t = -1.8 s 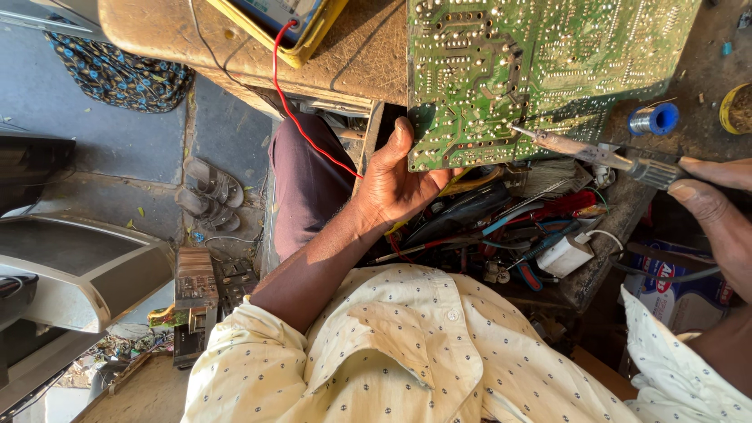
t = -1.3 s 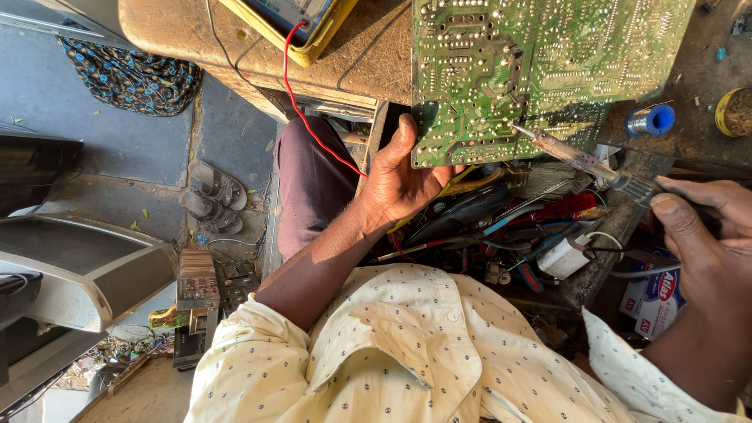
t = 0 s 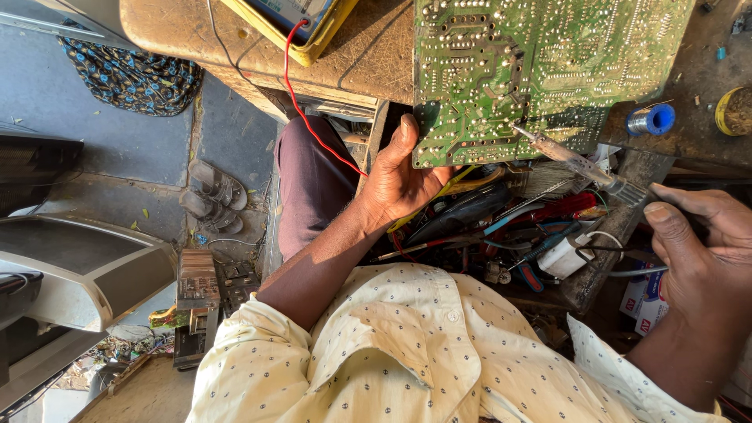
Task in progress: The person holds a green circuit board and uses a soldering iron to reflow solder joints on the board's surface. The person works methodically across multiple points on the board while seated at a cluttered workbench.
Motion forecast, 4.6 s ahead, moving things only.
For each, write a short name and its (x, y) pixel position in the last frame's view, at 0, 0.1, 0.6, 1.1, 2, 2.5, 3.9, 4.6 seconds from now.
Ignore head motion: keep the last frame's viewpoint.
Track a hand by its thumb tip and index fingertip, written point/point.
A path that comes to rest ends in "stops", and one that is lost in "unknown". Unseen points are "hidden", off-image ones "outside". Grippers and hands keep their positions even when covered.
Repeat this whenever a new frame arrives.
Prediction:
green circuit board: (541, 66) (542, 66) (543, 66) (544, 68) (546, 67) (557, 62) stops
soldering iron: (605, 180) (605, 180) (621, 181) (610, 177) (625, 170) (658, 166) (646, 160) (637, 160)
left hand: (402, 121)/(434, 111) (403, 122)/(433, 112) (403, 122)/(435, 115) (404, 123)/(437, 118) (436, 187)/(445, 108) (487, 176)/(464, 124) (479, 173)/(459, 105) (478, 174)/(463, 108)
right hand: (653, 204)/(663, 189) (653, 203)/(661, 188) (685, 215)/(688, 209) (667, 208)/(673, 207) (685, 193)/(692, 184) (730, 209)/(739, 199) (732, 196)/(700, 190) (714, 205)/(715, 180)

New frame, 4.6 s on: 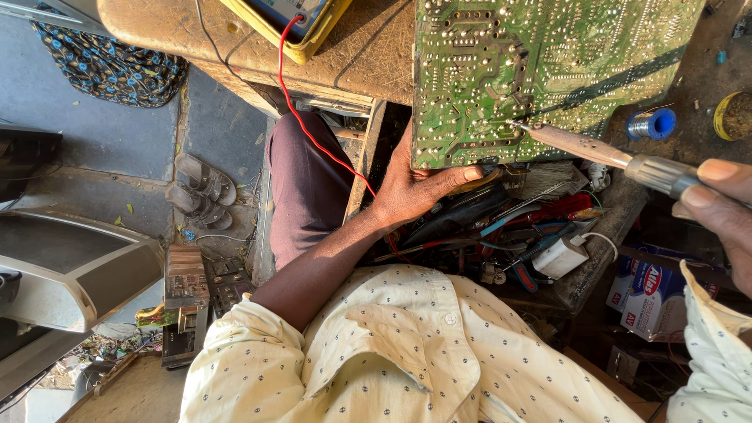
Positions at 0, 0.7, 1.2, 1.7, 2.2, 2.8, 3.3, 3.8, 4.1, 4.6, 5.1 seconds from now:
green circuit board: (544, 66) (542, 67) (540, 66) (536, 62) (542, 40) (540, 49) (546, 53) (542, 55) (536, 56) stops
soldering iron: (625, 161) (626, 160) (617, 159) (611, 156) (607, 123) (611, 116) (637, 102) (631, 126) (634, 125) (623, 134) (619, 130)
left hand: (471, 176)/(456, 110) (470, 176)/(455, 109) (468, 175)/(451, 113) (464, 173)/(449, 114) (469, 151)/(454, 93) (474, 150)/(460, 95) (482, 155)/(463, 94) (480, 159)/(463, 101) (479, 157)/(461, 101) (478, 159)/(460, 102) (475, 156)/(454, 101)
right hand: (698, 206)/(699, 182) (713, 187)/(720, 172) (695, 193)/(697, 169) (690, 186)/(691, 163) (679, 158)/(675, 131) (674, 157)/(678, 139) (697, 109)/(678, 99) (706, 137)/(706, 113) (685, 130)/(683, 98) (645, 164)/(643, 117) (639, 151)/(640, 107)

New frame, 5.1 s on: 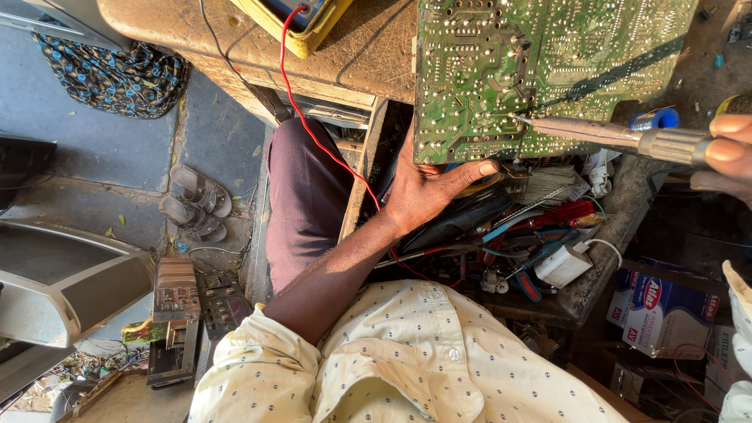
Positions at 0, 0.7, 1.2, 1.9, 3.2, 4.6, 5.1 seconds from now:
left hand: (486, 167)/(463, 108) (486, 168)/(467, 114) (484, 168)/(465, 116) (484, 168)/(468, 122) (487, 170)/(469, 122) (485, 169)/(466, 114) (486, 170)/(466, 114)
right hand: (659, 161)/(658, 115) (653, 138)/(650, 98) (660, 137)/(657, 104) (661, 128)/(656, 106) (673, 130)/(665, 123) (724, 151)/(706, 151) (726, 162)/(705, 165)

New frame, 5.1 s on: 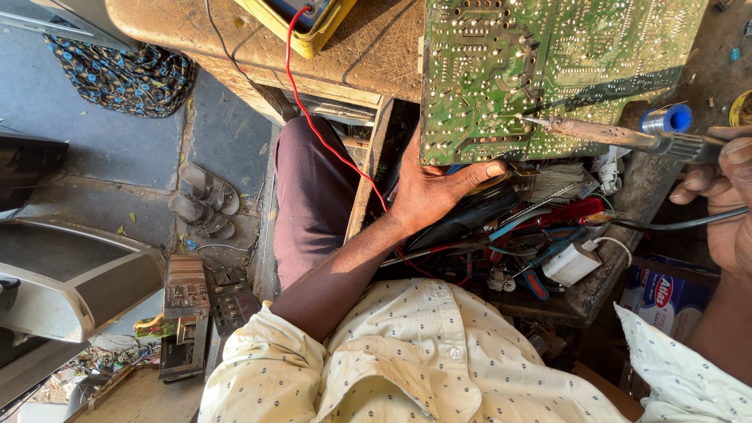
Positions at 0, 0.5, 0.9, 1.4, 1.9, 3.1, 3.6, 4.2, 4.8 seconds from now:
right hand: (738, 160)/(717, 163) (735, 164)/(717, 165) (736, 163)/(714, 161) (729, 163)/(714, 163) (717, 175)/(730, 159) (719, 177)/(712, 170) (709, 212)/(701, 132) (713, 167)/(710, 162) (713, 154)/(716, 149)

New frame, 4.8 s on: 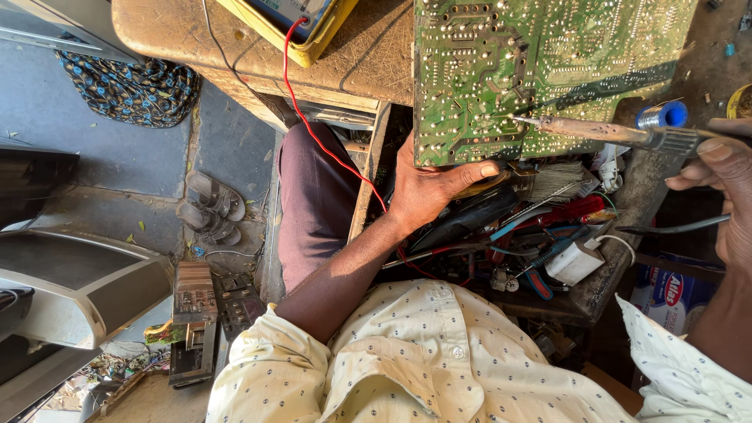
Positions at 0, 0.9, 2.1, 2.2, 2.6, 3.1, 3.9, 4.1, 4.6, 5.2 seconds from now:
soldering iron: (644, 137) (636, 138) (629, 149) (629, 150) (628, 152) (653, 154) (646, 157) stops
left hand: (488, 169)/(476, 126) (490, 172)/(483, 144) (491, 170)/(484, 139) (489, 171)/(483, 141) (488, 172)/(483, 143) (487, 172)/(479, 140) (489, 171)/(476, 132) (489, 171)/(474, 128) (385, 145)/(439, 105) (395, 134)/(441, 105)
right hand: (712, 149)/(715, 143) (705, 151)/(708, 145) (697, 167)/(692, 165) (697, 166)/(690, 167) (696, 172)/(685, 174) (724, 184)/(712, 181) (727, 185)/(711, 178) (725, 187)/(708, 185) (716, 179)/(703, 185) (712, 175)/(700, 179)

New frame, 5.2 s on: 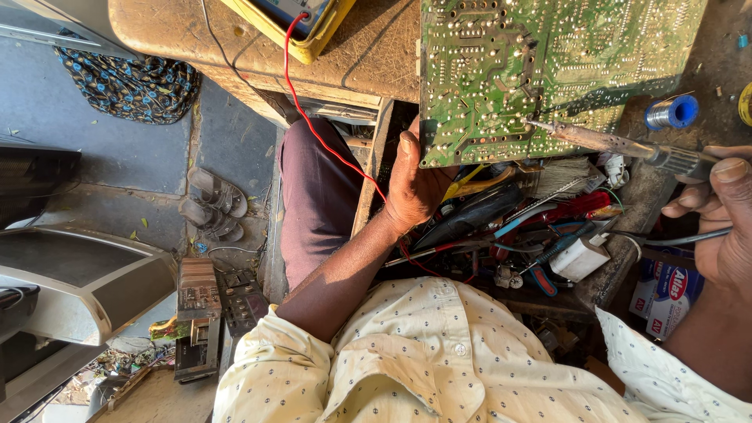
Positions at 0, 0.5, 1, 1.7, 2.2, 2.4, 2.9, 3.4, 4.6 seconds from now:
soldering iron: (650, 153) (663, 138) (665, 129) (652, 148) (647, 149) (645, 149) (641, 150) (637, 157) (655, 157)
left hand: (402, 133)/(448, 102) (405, 132)/(452, 100) (407, 134)/(451, 107) (405, 139)/(444, 102) (406, 134)/(437, 108) (403, 132)/(445, 115) (405, 133)/(440, 117) stops
right hand: (721, 171)/(709, 176) (728, 147)/(725, 143) (713, 128)/(723, 117) (707, 149)/(721, 132) (710, 162)/(718, 144) (707, 163)/(712, 141) (699, 167)/(704, 149) (697, 172)/(699, 154) (732, 186)/(724, 175)

